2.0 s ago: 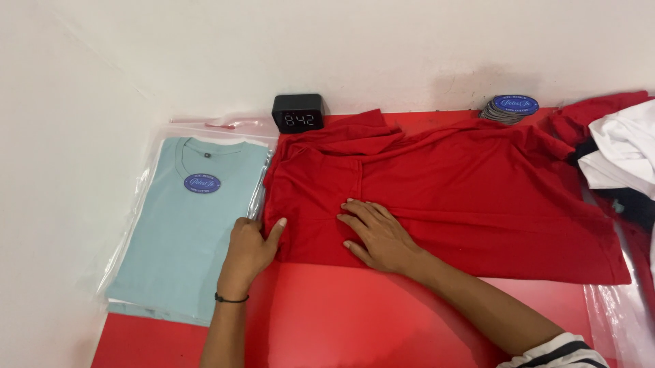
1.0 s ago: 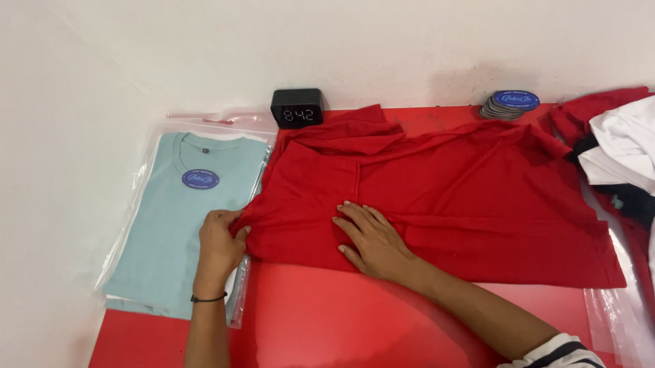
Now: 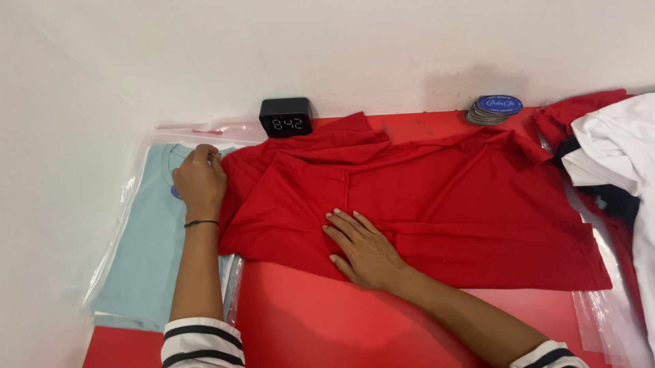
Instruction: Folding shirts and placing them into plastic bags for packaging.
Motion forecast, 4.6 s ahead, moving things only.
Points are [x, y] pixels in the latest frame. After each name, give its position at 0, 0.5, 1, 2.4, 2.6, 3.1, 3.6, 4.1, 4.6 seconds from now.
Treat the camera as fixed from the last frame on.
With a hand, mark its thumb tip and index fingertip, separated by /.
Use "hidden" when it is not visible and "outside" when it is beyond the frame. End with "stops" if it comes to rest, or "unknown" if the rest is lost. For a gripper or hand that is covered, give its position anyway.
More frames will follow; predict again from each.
left hand: [215, 158]/[212, 155] [248, 232]/[233, 229] [220, 236]/[221, 238] [232, 242]/[228, 246] [215, 234]/[218, 237] [194, 232]/[200, 233] [214, 243]/[215, 241] [226, 238]/[220, 257] [247, 230]/[239, 217]
right hand: [331, 256]/[324, 228] [330, 256]/[324, 229] [353, 247]/[343, 220] [583, 247]/[591, 239] [605, 244]/[608, 247] [628, 232]/[633, 247] [593, 240]/[598, 251] [608, 238]/[614, 262] [574, 244]/[594, 267]

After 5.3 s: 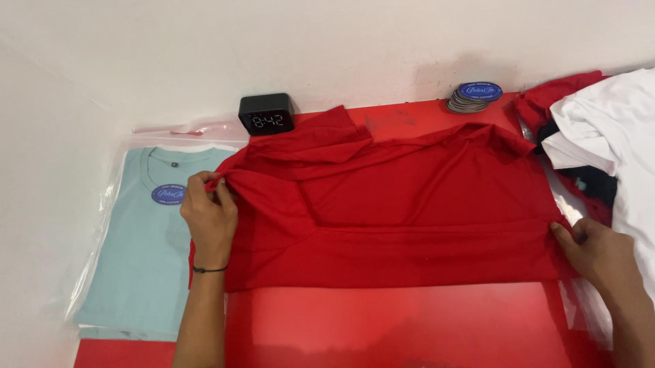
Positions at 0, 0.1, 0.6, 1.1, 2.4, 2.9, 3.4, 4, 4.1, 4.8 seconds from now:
left hand: [217, 183]/[215, 179] [219, 183]/[217, 179] [229, 189]/[230, 183] [234, 186]/[231, 184] [230, 282]/[223, 269] [238, 255]/[230, 248] [229, 225]/[223, 228] [225, 221]/[218, 223] [231, 222]/[224, 223] [274, 245]/[264, 215]
right hand: [555, 224]/[574, 249] [555, 224]/[572, 247] [483, 192]/[488, 178] [293, 205]/[284, 170] [310, 268]/[305, 265] [312, 270]/[310, 270] [311, 270]/[310, 271] [312, 277]/[311, 275] [308, 281]/[308, 273] [353, 284]/[345, 237]

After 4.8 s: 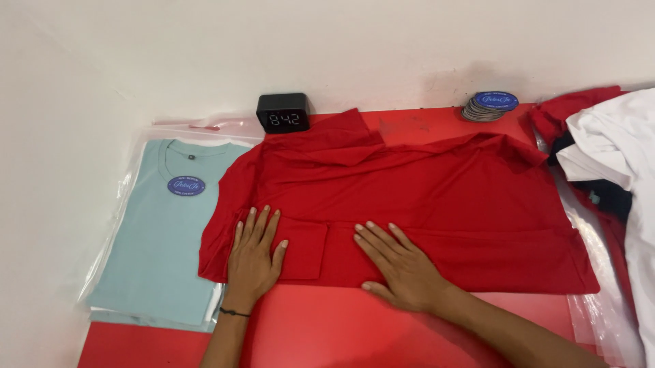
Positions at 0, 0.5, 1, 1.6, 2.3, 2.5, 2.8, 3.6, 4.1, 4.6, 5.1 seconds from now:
red t-shirt: [397, 212] [395, 214] [395, 214] [395, 214] [395, 215] [395, 215] [394, 214] [382, 216] [395, 209] stops
left hand: [284, 242]/[277, 212] [285, 243]/[276, 211] [285, 245]/[272, 211] [287, 246]/[273, 212] [288, 244]/[270, 209] [281, 242]/[266, 208] [283, 219]/[271, 190] [344, 138]/[340, 112] [273, 119]/[274, 104] [248, 131]/[248, 116] [253, 124]/[264, 104]
right hand: [361, 285]/[356, 238] [508, 267]/[520, 223] [527, 258]/[547, 218] [500, 259]/[507, 216] [533, 255]/[557, 215] [534, 256]/[558, 215] [536, 230]/[551, 202] [489, 157]/[485, 138] [509, 157]/[509, 143] [526, 150]/[524, 142] [529, 138]/[545, 141]

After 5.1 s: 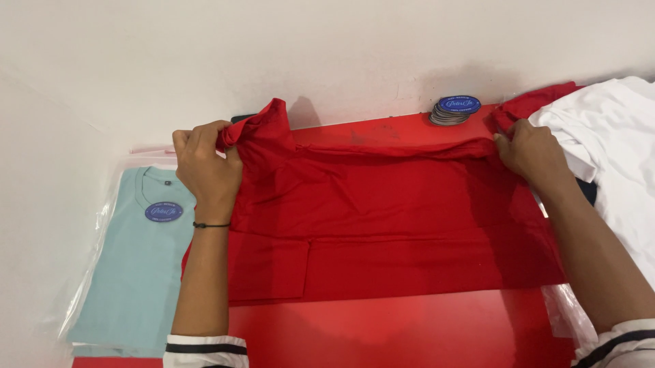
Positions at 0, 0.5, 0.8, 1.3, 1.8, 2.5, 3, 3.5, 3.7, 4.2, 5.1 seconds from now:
red t-shirt: [372, 219] [372, 216] [373, 219] [373, 216] [372, 215] [372, 232] [375, 232] [375, 233] [375, 235] [375, 238] [375, 232]
left hand: [222, 146]/[230, 127] [225, 128]/[217, 133] [216, 136]/[210, 132] [204, 136]/[201, 134] [188, 135]/[189, 134] [191, 258]/[216, 231] [233, 203]/[218, 199] [197, 191]/[201, 197] [197, 200]/[201, 211] [225, 206]/[234, 188] [204, 190]/[197, 184]
right hand: [497, 136]/[514, 137] [510, 129]/[510, 126] [494, 144]/[493, 119] [521, 118]/[527, 112] [530, 144]/[527, 126] [530, 188]/[529, 180] [527, 197]/[527, 193] [542, 199]/[540, 200] [533, 213]/[538, 213] [492, 199]/[494, 183] [449, 208]/[463, 175]

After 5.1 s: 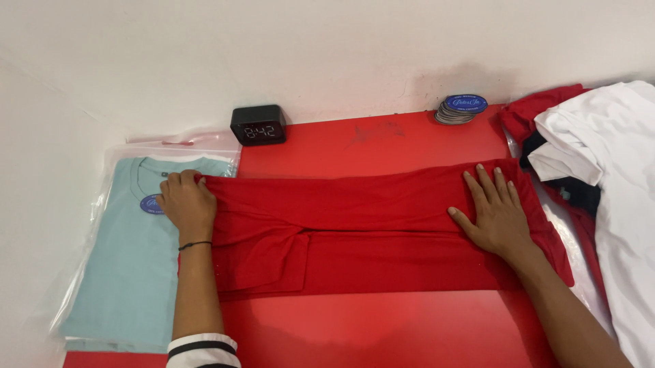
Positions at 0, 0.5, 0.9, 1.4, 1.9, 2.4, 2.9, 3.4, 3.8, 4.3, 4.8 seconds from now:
left hand: [201, 184]/[194, 178] [254, 196]/[243, 190] [255, 204]/[240, 187] [256, 204]/[241, 186] [255, 205]/[240, 187] [255, 205]/[240, 187] [255, 205]/[240, 187] [256, 204]/[241, 187] [255, 204]/[241, 187] [252, 204]/[239, 187] [299, 202]/[295, 181]
right hand: [450, 209]/[465, 175] [461, 197]/[471, 174] [499, 189]/[513, 169] [519, 175]/[523, 173] [512, 200]/[534, 190] [517, 188]/[528, 190] [514, 175]/[521, 159] [506, 187]/[509, 160] [519, 206]/[516, 163] [520, 206]/[516, 168] [425, 206]/[418, 181]

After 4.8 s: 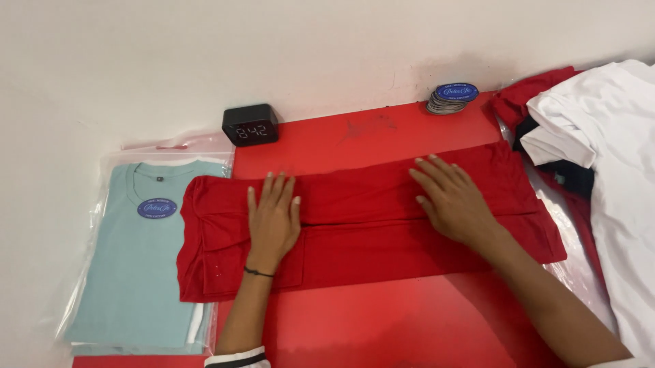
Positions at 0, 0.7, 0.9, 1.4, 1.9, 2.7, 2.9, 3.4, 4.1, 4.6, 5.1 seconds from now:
left hand: [295, 199]/[290, 179] [212, 199]/[193, 193] [203, 204]/[194, 205] [308, 204]/[307, 181] [256, 198]/[243, 182] [262, 199]/[253, 181] [244, 202]/[231, 183] [227, 203]/[199, 185] [228, 230]/[228, 209] [258, 287]/[245, 247] [205, 257]/[211, 246]
right hand: [420, 197]/[412, 172] [453, 195]/[458, 161] [459, 193]/[464, 160] [379, 206]/[377, 168] [412, 195]/[415, 162] [388, 192]/[393, 158] [384, 199]/[390, 164] [469, 181]/[496, 152] [287, 256]/[282, 243] [272, 249]/[265, 246] [278, 248]/[267, 239]

